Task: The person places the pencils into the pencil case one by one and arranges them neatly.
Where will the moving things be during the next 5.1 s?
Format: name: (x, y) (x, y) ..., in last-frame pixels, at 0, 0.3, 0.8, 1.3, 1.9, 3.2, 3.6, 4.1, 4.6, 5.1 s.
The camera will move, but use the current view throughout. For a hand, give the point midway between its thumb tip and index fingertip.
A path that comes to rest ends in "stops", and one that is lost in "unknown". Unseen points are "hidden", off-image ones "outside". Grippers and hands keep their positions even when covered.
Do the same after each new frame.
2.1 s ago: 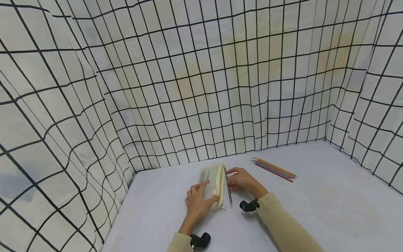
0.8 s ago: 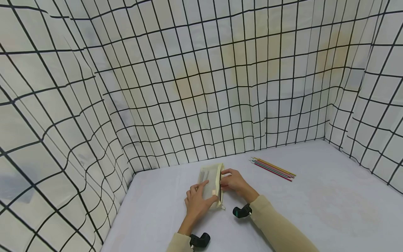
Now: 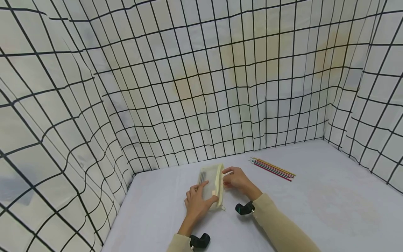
red pencil: (272, 172) (272, 172) (272, 172) (272, 172) (272, 172) (270, 173) (270, 174) (268, 174) (259, 172) (251, 172)
right hand: (215, 176) (220, 174) (228, 172) (240, 168) (253, 166) (256, 170) (256, 171) (253, 169) (244, 166) (238, 164)

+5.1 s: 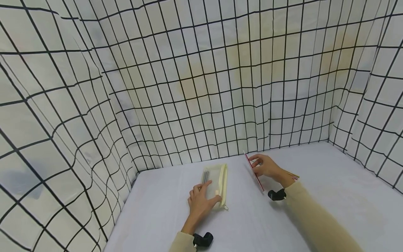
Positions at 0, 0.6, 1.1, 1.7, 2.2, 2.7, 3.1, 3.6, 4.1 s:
red pencil: (254, 173) (244, 176) (240, 182) (231, 187) (227, 187) (225, 185) (224, 185) (223, 186) hidden
right hand: (242, 164) (235, 168) (231, 174) (223, 178) (219, 176) stops

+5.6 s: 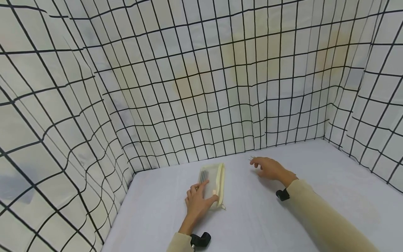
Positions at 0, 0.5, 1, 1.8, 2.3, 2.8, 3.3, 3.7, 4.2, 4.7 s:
teal pencil: (270, 169) (270, 169) (270, 169) (269, 170) (268, 170) (268, 170) (266, 170) (261, 168) (251, 169) (243, 170)
right hand: (247, 168) (254, 166) (254, 164) (253, 164) (253, 165) (254, 164) (253, 165) (249, 163) (241, 160) (234, 160)

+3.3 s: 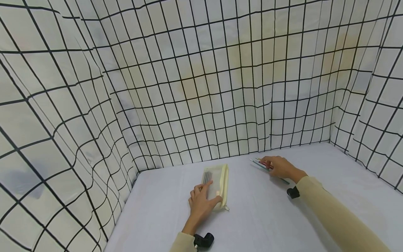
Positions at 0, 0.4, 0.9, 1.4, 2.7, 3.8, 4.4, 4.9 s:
teal pencil: (271, 172) (265, 170) (256, 170) (247, 172) (231, 185) (226, 186) hidden hidden
right hand: (257, 166) (253, 165) (245, 162) (238, 161) (224, 176) (219, 178) (217, 180) (220, 176)

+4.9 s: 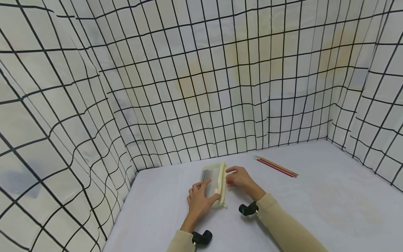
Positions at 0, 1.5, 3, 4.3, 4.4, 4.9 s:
magenta pencil: (275, 168) hidden (274, 169) (271, 170) (270, 170) (266, 170)
right hand: (218, 174) (246, 159) (260, 164) (256, 167) (256, 167) (252, 166)

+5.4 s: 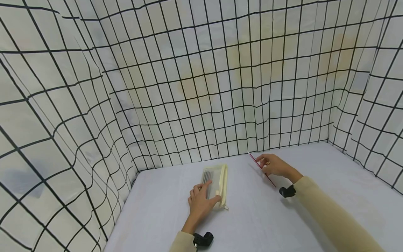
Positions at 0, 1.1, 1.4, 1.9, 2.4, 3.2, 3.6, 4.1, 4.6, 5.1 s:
magenta pencil: (263, 170) (252, 173) (251, 174) (244, 178) (237, 182) (228, 186) (225, 185) (224, 187) hidden hidden
right hand: (250, 165) (242, 166) (241, 167) (235, 171) (228, 176) (220, 178) (217, 178) (216, 179) (218, 179) (221, 176)

